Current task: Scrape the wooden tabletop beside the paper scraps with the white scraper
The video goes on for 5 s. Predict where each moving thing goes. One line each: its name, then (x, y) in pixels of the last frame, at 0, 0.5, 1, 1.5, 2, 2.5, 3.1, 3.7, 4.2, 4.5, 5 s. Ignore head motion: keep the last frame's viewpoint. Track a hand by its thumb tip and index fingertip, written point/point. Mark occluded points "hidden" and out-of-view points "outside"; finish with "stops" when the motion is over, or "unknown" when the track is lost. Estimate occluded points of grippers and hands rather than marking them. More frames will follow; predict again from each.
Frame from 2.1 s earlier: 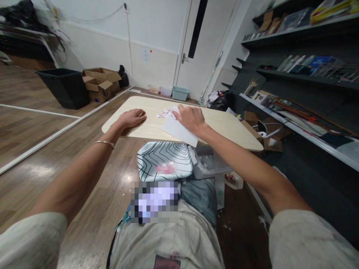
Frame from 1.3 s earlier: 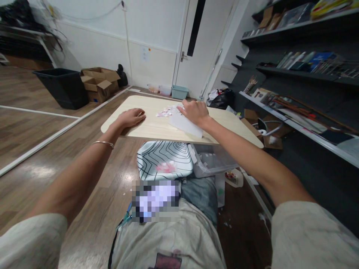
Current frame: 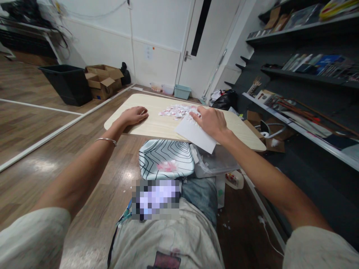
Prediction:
white scraper card: (196, 134) (200, 137) (200, 138) (207, 133) (216, 136) stops
smartphone with lit screen: (158, 198) (158, 198) (158, 198) (158, 198) (158, 198) (159, 198) (160, 197) (162, 196) (165, 195) (159, 199) (155, 199)
left hand: (148, 115)/(147, 113) (148, 115)/(147, 114) (148, 115)/(147, 114) (147, 115)/(147, 114) (130, 167)/(127, 163) (159, 189)/(151, 190) unknown
right hand: (190, 113)/(197, 112) (192, 117)/(198, 118) (191, 121)/(197, 121) (204, 115)/(209, 117) (214, 123)/(215, 127) (212, 121)/(215, 126) stops

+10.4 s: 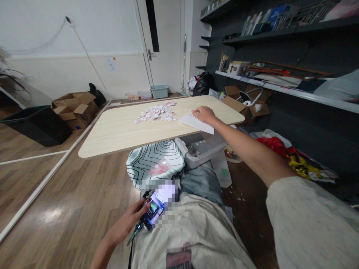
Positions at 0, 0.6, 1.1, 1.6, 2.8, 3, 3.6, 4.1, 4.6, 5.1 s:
left hand: (150, 205)/(152, 203) (112, 155)/(116, 158) (120, 135)/(119, 132) (119, 134)/(118, 131) (119, 134)/(118, 132) (118, 133)/(116, 131) (118, 134)/(116, 131) (119, 134)/(119, 132) stops
right hand: (192, 110)/(195, 115) (193, 108)/(196, 114) (194, 107)/(197, 110) (183, 110)/(187, 113) (190, 115)/(197, 119) (189, 109)/(197, 116) (187, 118)/(196, 120) (191, 111)/(196, 117) (194, 110)/(195, 116) (190, 112)/(192, 116)

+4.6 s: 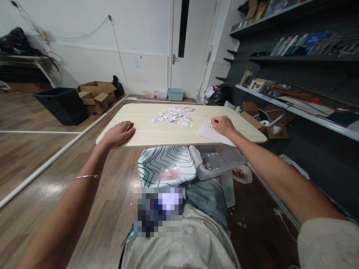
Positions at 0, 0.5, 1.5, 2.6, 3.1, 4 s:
white scraper card: (214, 133) (213, 133) (211, 124) (201, 119) (200, 118) (208, 124)
right hand: (211, 119)/(212, 126) (207, 121)/(208, 125) (209, 112)/(214, 112) (200, 109)/(205, 109) (198, 109)/(203, 110) (204, 114)/(207, 117)

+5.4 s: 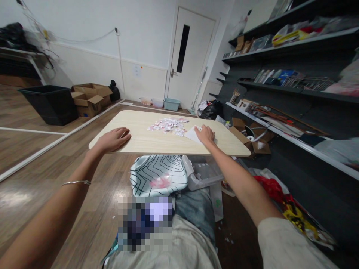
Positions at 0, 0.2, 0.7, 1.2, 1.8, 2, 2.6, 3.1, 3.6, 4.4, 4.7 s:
white scraper card: (195, 135) (192, 135) (194, 135) (194, 136) (191, 141) (193, 139) (191, 141) (185, 143) (180, 148) (199, 143) (195, 136)
right hand: (195, 127)/(199, 129) (193, 127)/(197, 130) (193, 126)/(196, 130) (195, 128)/(199, 131) (187, 132)/(191, 132) (192, 131)/(196, 132) (193, 134)/(198, 136) (185, 132)/(192, 135) (175, 136)/(182, 139) (197, 133)/(202, 137) (197, 127)/(201, 131)

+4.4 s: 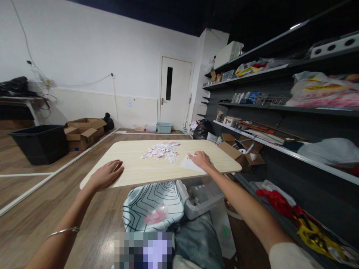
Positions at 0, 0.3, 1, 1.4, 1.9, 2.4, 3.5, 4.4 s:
white scraper card: (192, 164) (188, 157) (193, 161) (192, 158) (189, 162) (192, 169) (184, 162) (179, 163)
right hand: (189, 154)/(194, 158) (187, 149)/(193, 152) (190, 152)/(195, 157) (192, 150)/(198, 152) (184, 153)/(189, 156) (182, 159)/(190, 162) (182, 151)/(187, 155) (174, 151)/(179, 153)

